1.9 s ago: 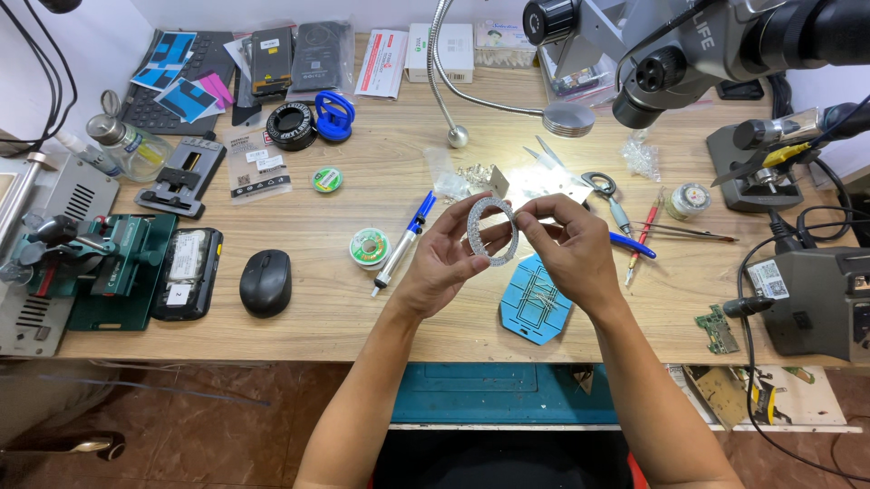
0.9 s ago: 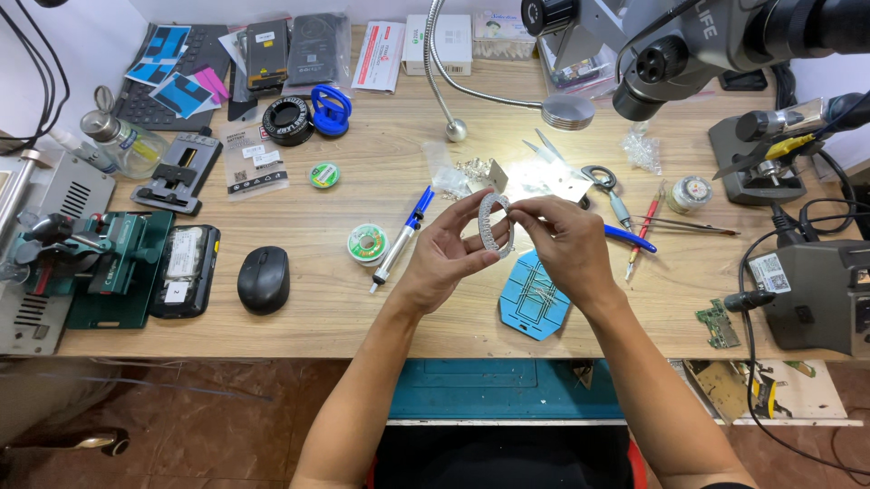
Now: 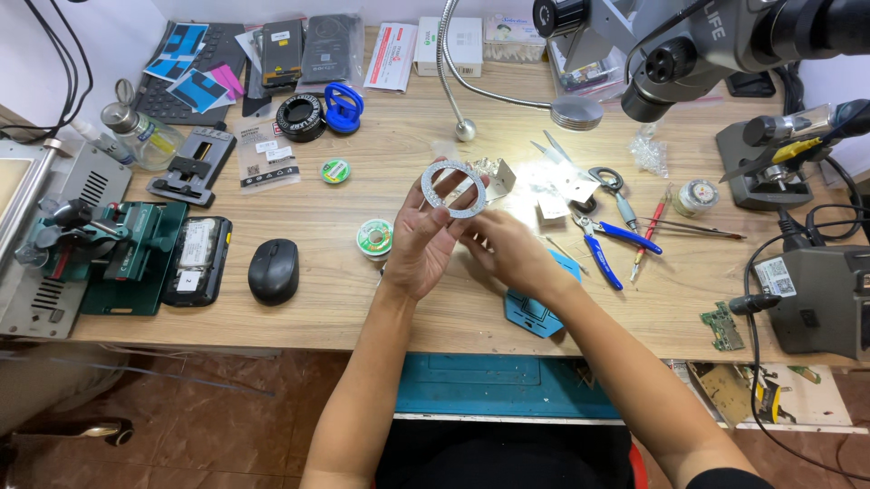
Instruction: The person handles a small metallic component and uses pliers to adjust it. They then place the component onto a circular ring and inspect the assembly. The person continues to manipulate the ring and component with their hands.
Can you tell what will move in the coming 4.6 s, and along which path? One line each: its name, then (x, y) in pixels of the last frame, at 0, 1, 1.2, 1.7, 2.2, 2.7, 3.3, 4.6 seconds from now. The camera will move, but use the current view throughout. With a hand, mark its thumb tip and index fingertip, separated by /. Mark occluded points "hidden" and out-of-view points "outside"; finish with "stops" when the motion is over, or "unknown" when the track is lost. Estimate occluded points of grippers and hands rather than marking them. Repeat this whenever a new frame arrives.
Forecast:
white ring-shaped LED circuit board: (453, 189) (482, 205) (481, 204) (479, 201) (486, 205) (490, 209) (492, 210) (501, 212)
left hand: (447, 217)/(444, 171) (476, 237)/(476, 180) (475, 235)/(476, 180) (469, 229)/(472, 179) (487, 246)/(479, 176) (495, 256)/(482, 181) (495, 254)/(483, 180) (507, 257)/(490, 186)
right hand: (460, 245)/(461, 236) (519, 205)/(521, 196) (522, 204)/(521, 196) (522, 202)/(520, 193) (519, 202)/(517, 197) (520, 200)/(516, 195) (520, 202)/(517, 199) (526, 206)/(524, 204)

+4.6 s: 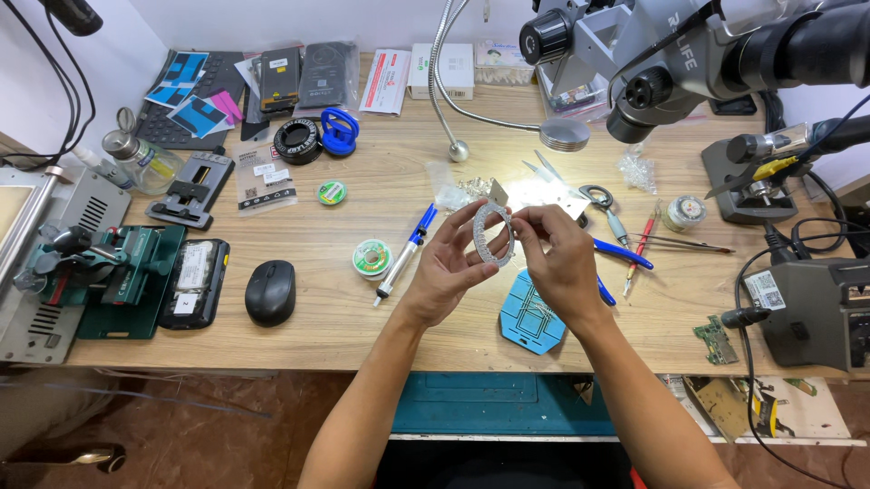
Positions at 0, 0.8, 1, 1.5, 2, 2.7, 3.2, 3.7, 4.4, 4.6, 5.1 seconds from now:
white ring-shaped LED circuit board: (493, 234) (480, 225) (456, 216) (441, 209) (468, 227) (470, 230) (471, 230) (481, 233) (482, 233) (484, 234) (489, 232)
left hand: (501, 277)/(483, 208) (483, 264)/(465, 200) (456, 251)/(441, 192) (440, 239)/(427, 190) (461, 261)/(458, 199) (462, 265)/(463, 199) (462, 265)/(463, 200) (484, 279)/(468, 205) (485, 279)/(470, 207) (489, 281)/(472, 210) (495, 275)/(475, 208)
right hand: (518, 228)/(516, 226) (514, 218)/(506, 207) (509, 230)/(505, 219) (464, 251)/(467, 246) (541, 224)/(536, 214) (514, 230)/(515, 220) (517, 227)/(512, 221) (518, 227)/(512, 222) (515, 227)/(508, 224) (514, 228)/(511, 224) (507, 228)/(506, 221)

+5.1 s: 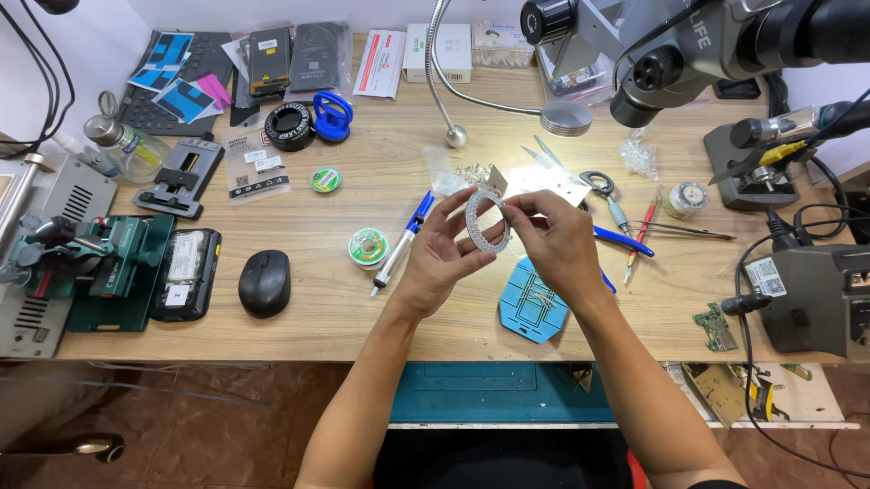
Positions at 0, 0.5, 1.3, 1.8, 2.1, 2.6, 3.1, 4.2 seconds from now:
white ring-shaped LED circuit board: (488, 220) (461, 204) (465, 207) (478, 217) (479, 219) (479, 220) (489, 225) (491, 231)
left hand: (495, 264)/(473, 195) (469, 241)/(441, 182) (467, 246)/(445, 188) (478, 257)/(464, 189) (478, 257)/(466, 188) (479, 261)/(465, 190) (493, 273)/(473, 198) (502, 276)/(480, 205)
right hand: (506, 216)/(506, 209) (486, 245)/(500, 242) (532, 220)/(530, 203) (520, 228)/(526, 207) (515, 228)/(520, 215) (521, 223)/(522, 216) (520, 219)/(519, 218) (514, 223)/(515, 223)

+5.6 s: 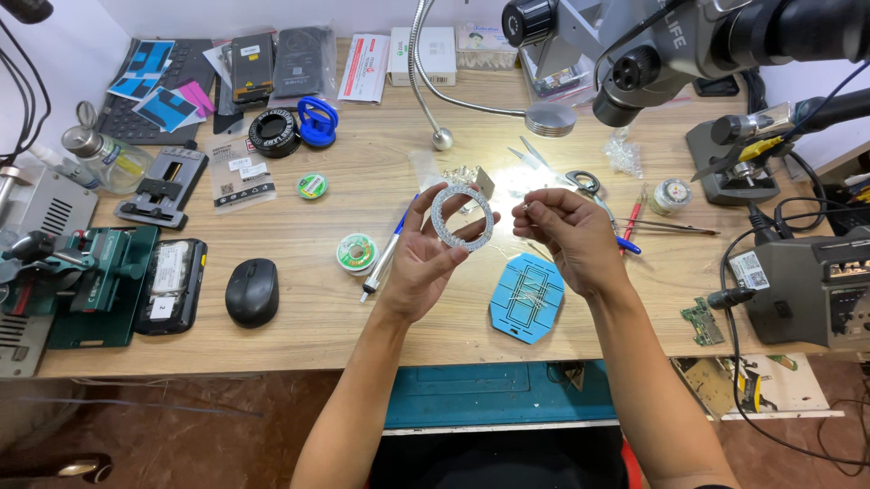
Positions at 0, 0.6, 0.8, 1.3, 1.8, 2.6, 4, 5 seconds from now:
left hand: (467, 262)/(441, 191) (466, 266)/(446, 192) (467, 265)/(447, 193) (469, 265)/(448, 192) (464, 260)/(463, 195) (460, 239)/(471, 198) (449, 233)/(467, 191) (473, 238)/(475, 235)
right hand: (532, 214)/(528, 206) (520, 210)/(520, 212) (509, 214)/(509, 214) (502, 220)/(503, 212) (515, 214)/(515, 208) (511, 215)/(509, 209) (519, 213)/(518, 208) (485, 236)/(486, 231)

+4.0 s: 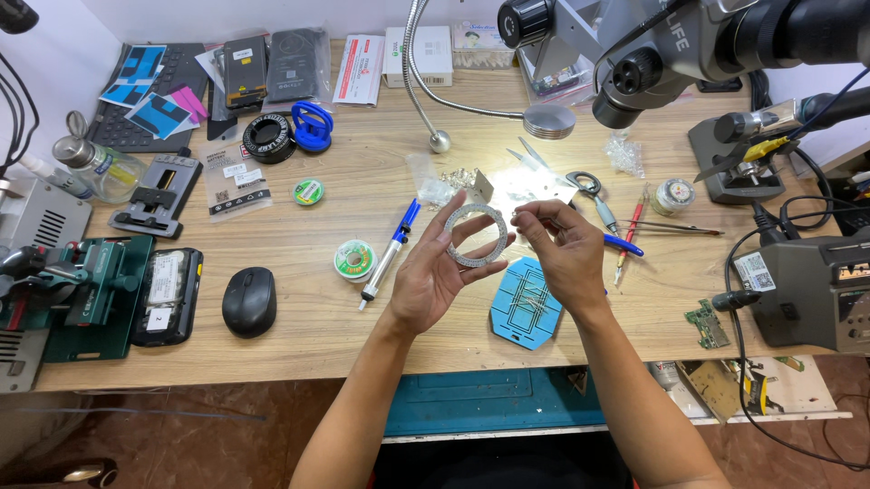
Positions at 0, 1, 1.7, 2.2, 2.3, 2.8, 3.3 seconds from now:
left hand: (448, 244)/(466, 199) (473, 248)/(475, 244) (450, 239)/(464, 205) (451, 239)/(466, 206) (452, 240)/(467, 206) (458, 243)/(472, 210) (471, 246)/(463, 204)
right hand: (520, 222)/(519, 216) (485, 246)/(486, 241) (492, 226)/(496, 222) (497, 227)/(500, 222) (497, 229)/(499, 222) (500, 236)/(503, 229) (481, 221)/(485, 215)

